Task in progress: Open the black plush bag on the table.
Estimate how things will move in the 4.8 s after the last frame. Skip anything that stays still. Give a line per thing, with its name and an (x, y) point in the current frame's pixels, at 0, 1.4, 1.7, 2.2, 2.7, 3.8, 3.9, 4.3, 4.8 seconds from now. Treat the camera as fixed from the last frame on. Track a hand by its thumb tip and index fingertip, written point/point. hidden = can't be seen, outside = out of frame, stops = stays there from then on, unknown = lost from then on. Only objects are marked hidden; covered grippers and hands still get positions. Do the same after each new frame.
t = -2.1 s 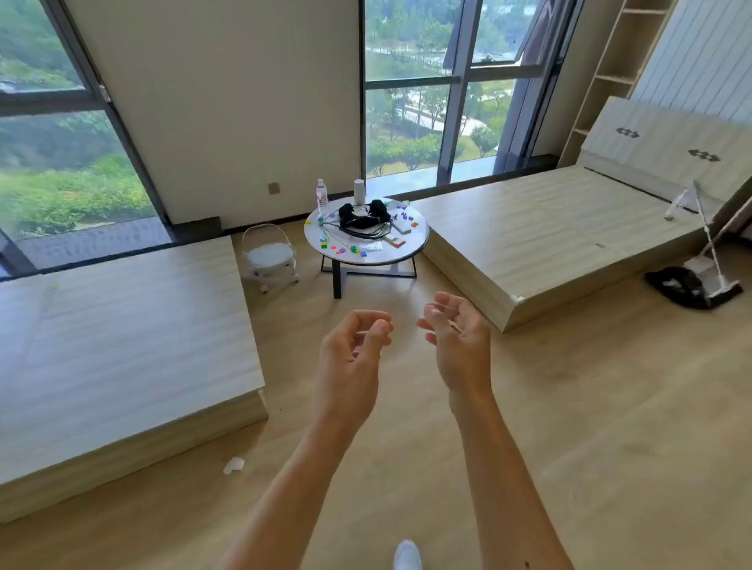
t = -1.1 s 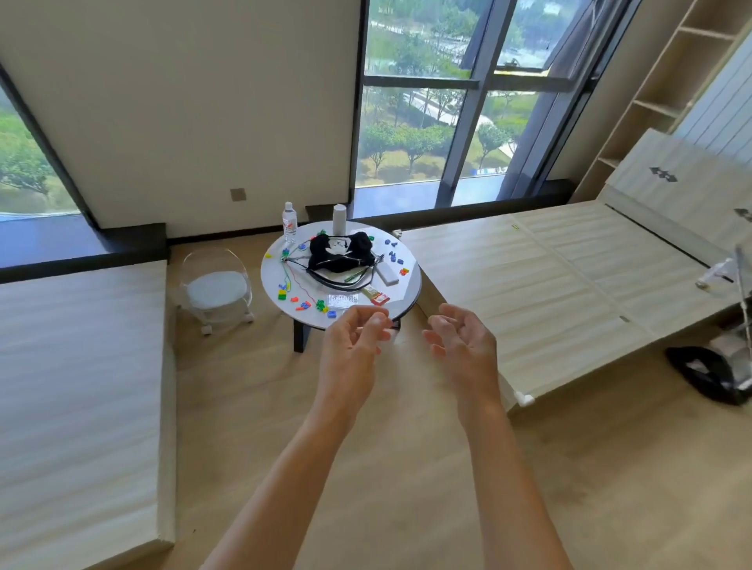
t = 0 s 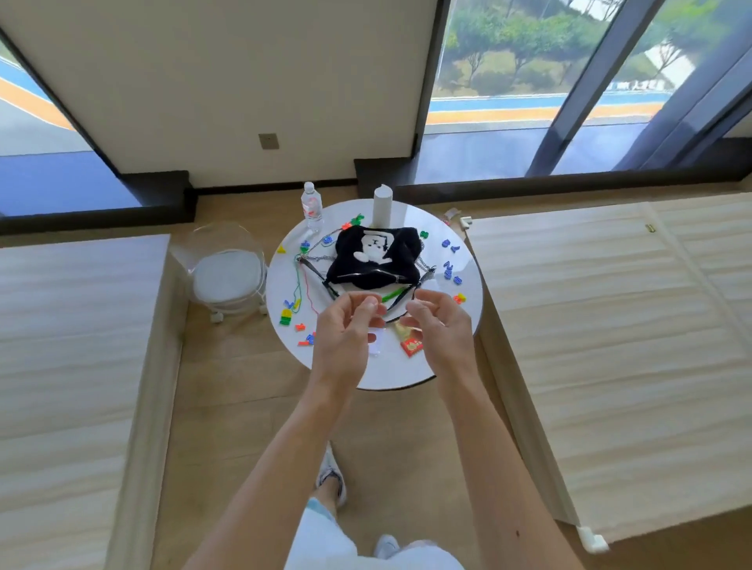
left hand: (368, 299)/(381, 301) (392, 282)/(391, 277) (404, 281)/(394, 274) (394, 273)/(392, 274) (384, 269)/(380, 269) (336, 273)/(333, 277) (335, 272)/(332, 276) (370, 285)/(372, 282) (377, 293)/(368, 300)
right hand: (410, 301)/(412, 293) (400, 280)/(395, 270) (410, 278)/(399, 270) (395, 279)/(395, 271) (399, 273)/(400, 274) (369, 270)/(373, 271) (368, 273)/(372, 273) (380, 281)/(381, 268) (391, 246)/(388, 244)

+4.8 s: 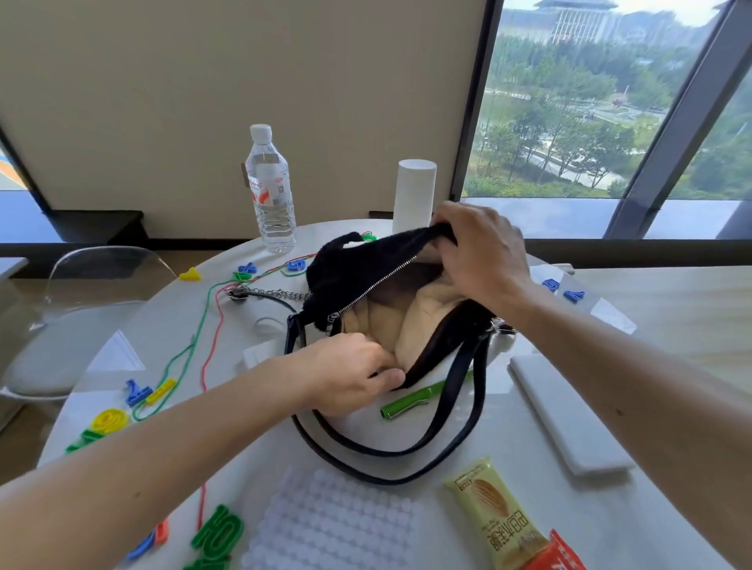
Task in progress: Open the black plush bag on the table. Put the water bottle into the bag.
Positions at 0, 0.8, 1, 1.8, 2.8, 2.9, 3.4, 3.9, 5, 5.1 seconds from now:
black plush bag: (399, 300) (383, 313) (373, 305) (347, 318) (389, 313) (389, 317) (361, 319) (352, 303) (382, 302) (381, 301)
clear water bottle: (270, 192) (270, 192) (270, 192) (270, 192) (437, 210) (421, 233) (368, 285) hidden hidden hidden
left hand: (401, 371)/(371, 391) (383, 352)/(378, 328) (369, 328)/(370, 312) (338, 337)/(347, 311) (347, 296)/(358, 254) (350, 290)/(364, 241) (338, 296)/(355, 239) (337, 290)/(369, 236) (350, 312)/(376, 271) (350, 310)/(376, 279)
right hand: (443, 234)/(434, 230) (390, 250)/(400, 231) (321, 211)/(341, 174) (259, 195)/(289, 166) (428, 235)/(468, 169) (416, 258)/(449, 189) (397, 305)/(375, 262) (380, 279)/(368, 248) (406, 194)/(439, 142) (403, 194)/(433, 137)

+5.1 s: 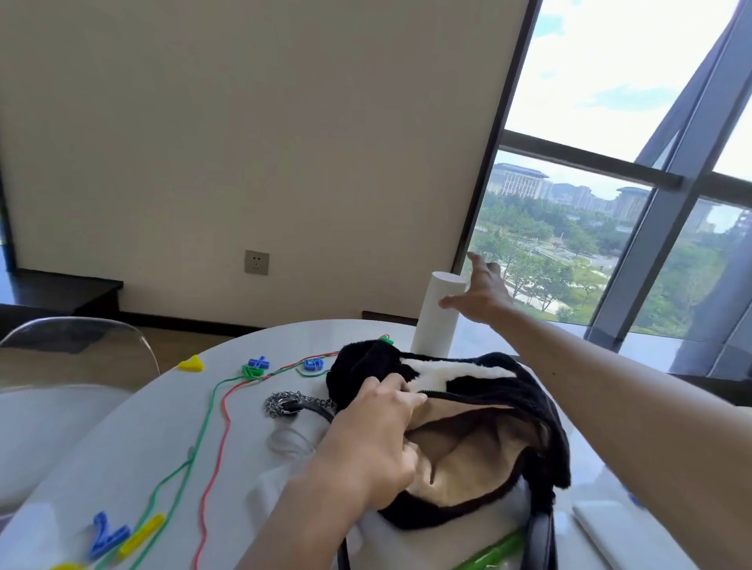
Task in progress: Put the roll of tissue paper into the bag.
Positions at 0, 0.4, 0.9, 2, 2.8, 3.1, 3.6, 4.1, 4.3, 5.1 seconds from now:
black plush bag: (452, 425) (456, 429) (525, 486) (525, 486) (525, 486) (485, 460) (476, 455) (470, 423) stops
white tissue roll: (438, 314) (443, 315) (489, 299) (461, 377) (481, 383) (560, 329) (520, 393) hidden hidden hidden
left hand: (407, 432)/(433, 395) (413, 442)/(420, 422) (483, 325)/(447, 270) (491, 360)/(478, 360) (483, 348)/(461, 346) (425, 439)/(420, 437) (407, 406)/(417, 369) (406, 404)/(426, 349) (421, 398)/(441, 327) (405, 436)/(420, 358)
right hand: (438, 304)/(468, 256) (438, 300)/(459, 280) (471, 243)/(515, 203) (483, 333)/(456, 330) (500, 340)/(460, 348) (559, 315)/(569, 292) (499, 417)/(571, 380) (446, 364)/(430, 351) (432, 366)/(422, 338) (518, 434)/(535, 440)

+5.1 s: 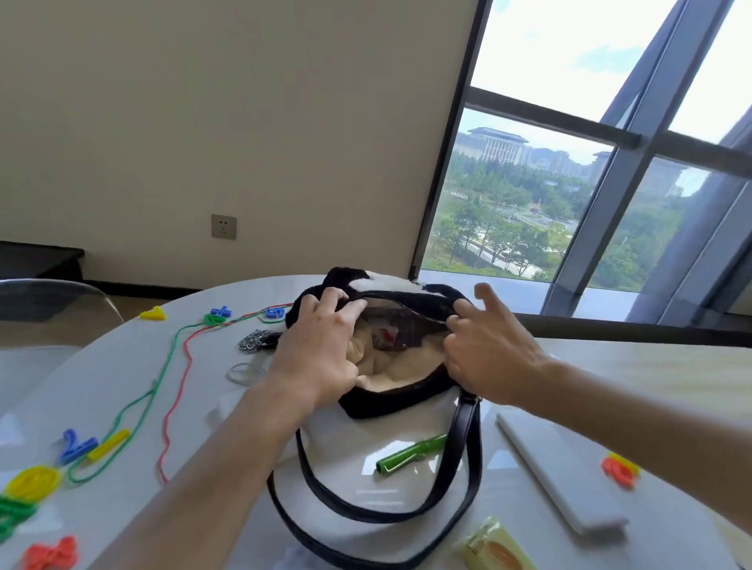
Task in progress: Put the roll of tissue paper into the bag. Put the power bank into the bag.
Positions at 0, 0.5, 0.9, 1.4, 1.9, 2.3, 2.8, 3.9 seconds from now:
black plush bag: (394, 338) (416, 351) (406, 350) (391, 346) (398, 336) (396, 344) (384, 356) (367, 366)
large flat white power bank: (560, 470) (568, 474) (579, 459) (472, 305) (374, 333) (376, 351) (378, 378) hidden
small white power bank with cable: (282, 443) (282, 443) (282, 443) hidden hidden hidden (244, 431) (388, 348)
left hand: (347, 359)/(362, 293) (344, 330)/(360, 323) (332, 344)/(355, 347) (341, 346)/(344, 309) (349, 328)/(353, 297) (347, 346)/(348, 307) (313, 283)/(333, 281) (307, 280)/(324, 288)
right hand: (447, 354)/(463, 359) (509, 459)/(560, 450) (533, 438)/(559, 433) (464, 298)/(469, 273) (365, 342)/(376, 329) (380, 371)/(392, 383) (212, 436)/(224, 445) (379, 329)/(366, 339)

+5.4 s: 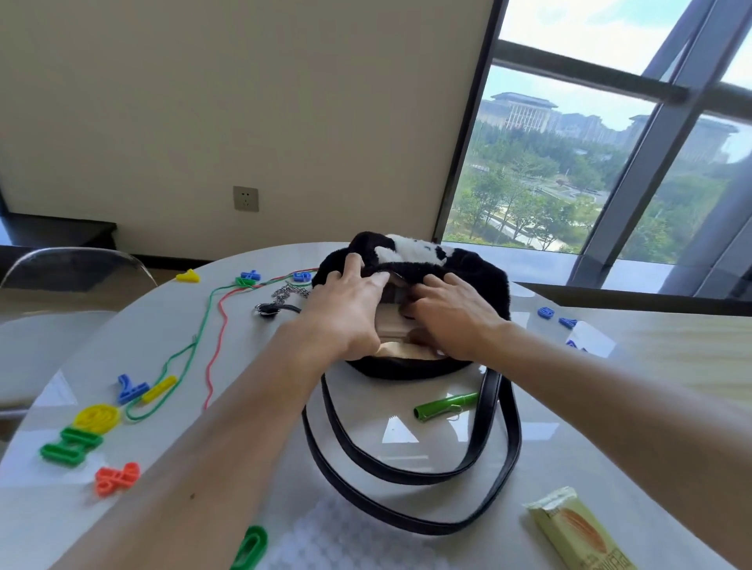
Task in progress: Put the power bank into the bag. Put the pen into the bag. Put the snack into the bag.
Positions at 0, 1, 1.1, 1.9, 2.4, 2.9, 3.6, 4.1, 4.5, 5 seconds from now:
black plush bag: (417, 300) (417, 304) (416, 305) (430, 308) (414, 307) stops
small white power bank with cable: (394, 320) (413, 325) stops
green pen: (449, 407) (396, 306) (389, 319) (393, 311) stops
yellow snack packet: (578, 535) (578, 535) (578, 535) (578, 535) (578, 535) outside (521, 344) (475, 283) (392, 315) (415, 305)
red snack packet: outside outside outside outside outside outside (546, 371) (482, 317) (403, 328) (423, 322)
left hand: (362, 333)/(380, 283) (360, 330)/(375, 274) (361, 331)/(376, 271) (441, 368)/(466, 311) (555, 553)/(630, 499) (556, 550)/(547, 511) (540, 385)/(535, 352) (413, 305)/(416, 293) (362, 309)/(375, 283) (365, 323)/(386, 284)
right hand: (401, 331)/(404, 315) (420, 315)/(420, 308) (420, 320)/(413, 320) (510, 422)/(511, 408) outside outside/(610, 562) (536, 354)/(519, 350) (482, 329)/(500, 311) (404, 323)/(415, 317) (447, 315)/(436, 310)

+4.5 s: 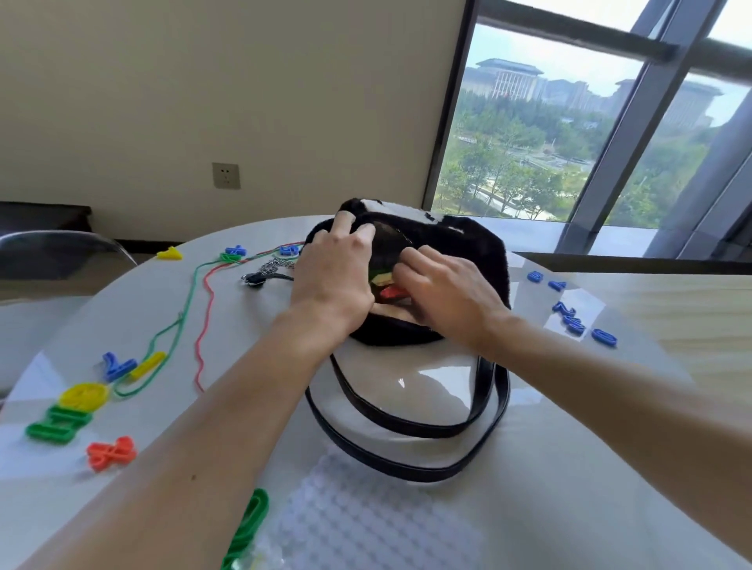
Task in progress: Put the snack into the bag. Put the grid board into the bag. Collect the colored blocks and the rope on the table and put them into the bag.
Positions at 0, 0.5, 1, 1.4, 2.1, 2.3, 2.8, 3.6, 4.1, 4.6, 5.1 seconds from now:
black plush bag: (405, 270) (406, 272) (415, 283) (414, 280) (400, 268) (419, 263) (417, 263) (404, 272) (405, 308) stops
yellow snack packet: (383, 280) (406, 270) (431, 276) stops
red snack packet: (395, 293) (414, 286) (422, 302) stops
translucent grid board: (370, 519) (370, 519) (362, 557) (397, 568) (470, 304) (419, 283) (402, 252) (378, 279) (391, 278) stops
bunch of green, yellow and blue number blocks: (244, 531) (244, 531) (244, 531) (244, 531) (244, 531) (244, 531) (244, 531) (244, 531) (244, 531) outside (223, 516)
left hand: (352, 276)/(364, 249) (356, 291)/(375, 250) (386, 297)/(402, 300) (418, 360)/(427, 349) (347, 279)/(351, 244) (348, 258)/(354, 206) (353, 269)/(361, 234) (363, 285)/(373, 263) (299, 265)/(331, 265) (234, 366)/(261, 359) (187, 543)/(183, 381)
right hand: (395, 289)/(406, 283) (438, 280)/(427, 276) outside/(452, 553) outside/(404, 456) (502, 319)/(507, 296) (451, 289)/(447, 275) (426, 262)/(439, 245) (389, 285)/(366, 273) (276, 505)/(274, 453) outside/(202, 535) outside/(207, 480)

